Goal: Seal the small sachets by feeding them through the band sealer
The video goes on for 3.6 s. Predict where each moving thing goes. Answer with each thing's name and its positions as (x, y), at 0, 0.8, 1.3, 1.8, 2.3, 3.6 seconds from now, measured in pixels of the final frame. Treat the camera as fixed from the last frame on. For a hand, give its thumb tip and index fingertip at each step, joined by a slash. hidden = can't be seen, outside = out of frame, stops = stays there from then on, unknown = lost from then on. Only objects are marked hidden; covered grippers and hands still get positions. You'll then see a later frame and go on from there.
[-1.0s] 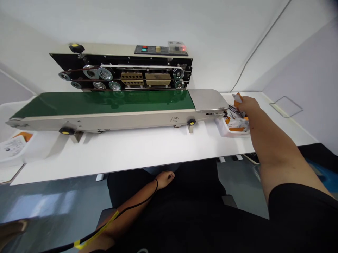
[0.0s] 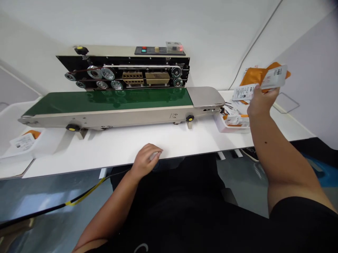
bunch of orange and white sachets: (261, 80) (176, 143) (155, 146) (157, 146) (159, 144) (159, 144)
left hand: (160, 154)/(163, 154) (149, 149)/(149, 142) (162, 150)/(161, 138) (158, 147)/(159, 138) stops
right hand: (254, 89)/(272, 75) (187, 141)/(185, 131) (168, 150)/(160, 136) (169, 144)/(160, 138) unknown

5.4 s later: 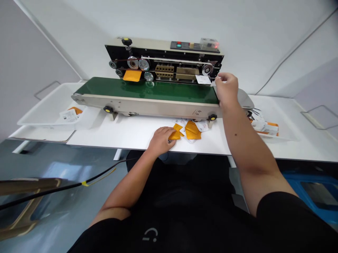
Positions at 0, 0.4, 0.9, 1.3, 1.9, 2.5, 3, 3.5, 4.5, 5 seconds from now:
orange and white sachet: hidden (174, 133) (220, 79) (220, 79) (196, 78) (196, 78) (196, 78) (196, 78) (196, 78) hidden
orange and white sachet: hidden hidden (170, 137) (171, 136) (172, 139) (168, 147) (203, 101) (211, 79) (173, 79) (173, 79)
orange and white sachet: hidden hidden (178, 130) (178, 130) (178, 130) (178, 130) (178, 130) (179, 138) (171, 135) (223, 81)
left hand: (174, 140)/(177, 132) (167, 135)/(172, 132) (170, 135)/(170, 127) (171, 136)/(171, 129) (171, 142)/(177, 134) (162, 134)/(164, 128) (178, 142)/(178, 128) (180, 149)/(182, 133) (168, 133)/(166, 129) (167, 132)/(166, 128)
right hand: (214, 79)/(215, 78) (175, 137)/(169, 133) (222, 86)/(228, 82) (221, 85)/(227, 80) (204, 101)/(202, 96) (172, 152)/(166, 148) (207, 95)/(206, 99) (210, 77)/(215, 79) (176, 133)/(177, 134) (227, 84)/(227, 87)

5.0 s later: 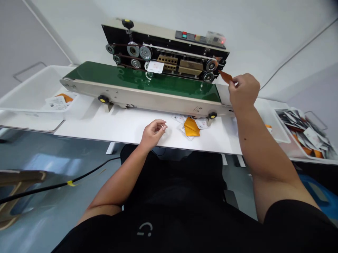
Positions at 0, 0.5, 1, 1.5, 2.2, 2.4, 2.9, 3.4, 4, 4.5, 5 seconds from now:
orange and white sachet: (227, 78) (205, 73) (211, 74) (209, 74) (197, 75) stops
orange and white sachet: (191, 124) (191, 124) (191, 124) (191, 124) (191, 124) (189, 125) (192, 123) (223, 73) (205, 75) (188, 72) (188, 72)
left hand: (166, 127)/(165, 124) (166, 128)/(166, 126) (167, 130)/(168, 130) (168, 130)/(168, 131) (168, 130)/(168, 132) (170, 131)/(169, 133) (170, 132)/(170, 134) (170, 132)/(170, 134) (169, 132)/(170, 134) (183, 146)/(187, 136) (185, 137)/(186, 126)
right hand: (229, 82)/(229, 85) (210, 78)/(210, 85) (214, 82)/(213, 85) (213, 83)/(212, 86) (204, 93)/(204, 88) (193, 127)/(190, 123) (199, 122)/(194, 120) (231, 80)/(226, 81) (206, 81)/(207, 77) (205, 134)/(199, 124) (206, 130)/(202, 129)

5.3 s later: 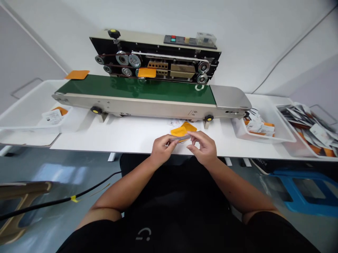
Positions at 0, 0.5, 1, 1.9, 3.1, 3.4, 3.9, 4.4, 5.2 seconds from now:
orange and white sachet: (182, 138) (218, 78) (99, 74) (99, 74) (99, 74) (99, 74) (99, 74) hidden hidden
orange and white sachet: (180, 131) (180, 136) (171, 132) (214, 79) (180, 79) stops
orange and white sachet: (190, 127) (190, 127) (190, 127) (190, 127) (190, 127) (187, 130) (227, 79) (192, 79) (69, 78)
left hand: (178, 141)/(178, 141) (180, 146)/(180, 131) (175, 141)/(171, 124) (175, 142)/(168, 122) (178, 144)/(177, 128) (180, 147)/(181, 132) (177, 142)/(180, 139) (171, 137)/(176, 137) (172, 139)/(176, 137)
right hand: (187, 144)/(185, 139) (223, 79)/(224, 80) unknown

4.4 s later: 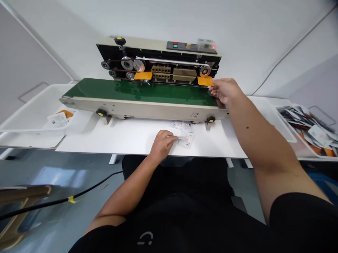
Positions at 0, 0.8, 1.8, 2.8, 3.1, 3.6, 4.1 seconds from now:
orange and white sachet: (195, 83) (88, 83) (88, 83) (88, 83) (88, 83) hidden hidden
orange and white sachet: (181, 138) (185, 134) (201, 81) (163, 79) stops
orange and white sachet: (186, 142) (186, 142) (186, 142) (182, 146) (215, 113) (213, 84) (89, 76)
left hand: (175, 139)/(179, 138) (176, 141)/(179, 139) (183, 153)/(186, 138) (182, 150)/(182, 142) (180, 147)/(180, 136) stops

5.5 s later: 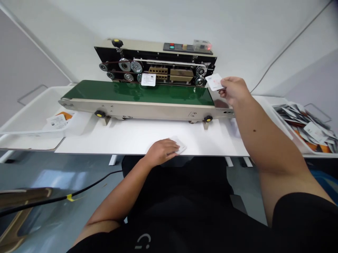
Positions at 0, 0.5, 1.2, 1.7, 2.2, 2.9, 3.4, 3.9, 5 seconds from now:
orange and white sachet: (214, 82) (152, 74) (152, 74) (152, 74) (152, 74) (152, 74) (152, 74) hidden hidden
orange and white sachet: (177, 145) (170, 133) (216, 83) (197, 80) (197, 80) (197, 80) (197, 80) (197, 80) hidden
bunch of orange and white sachets: hidden hidden hidden hidden (256, 118) (248, 121) (250, 120) (289, 106) (178, 139)
left hand: (178, 153)/(180, 152) (168, 144)/(171, 140) (175, 152)/(178, 140) (173, 150)/(177, 138) (175, 149)/(180, 141) (174, 148)/(179, 141) (175, 147)/(178, 145) (174, 146)/(176, 144) (173, 143)/(176, 132)
right hand: (218, 81)/(219, 83) (204, 89)/(203, 90) (217, 82)/(218, 85) (238, 74)/(237, 72) unknown

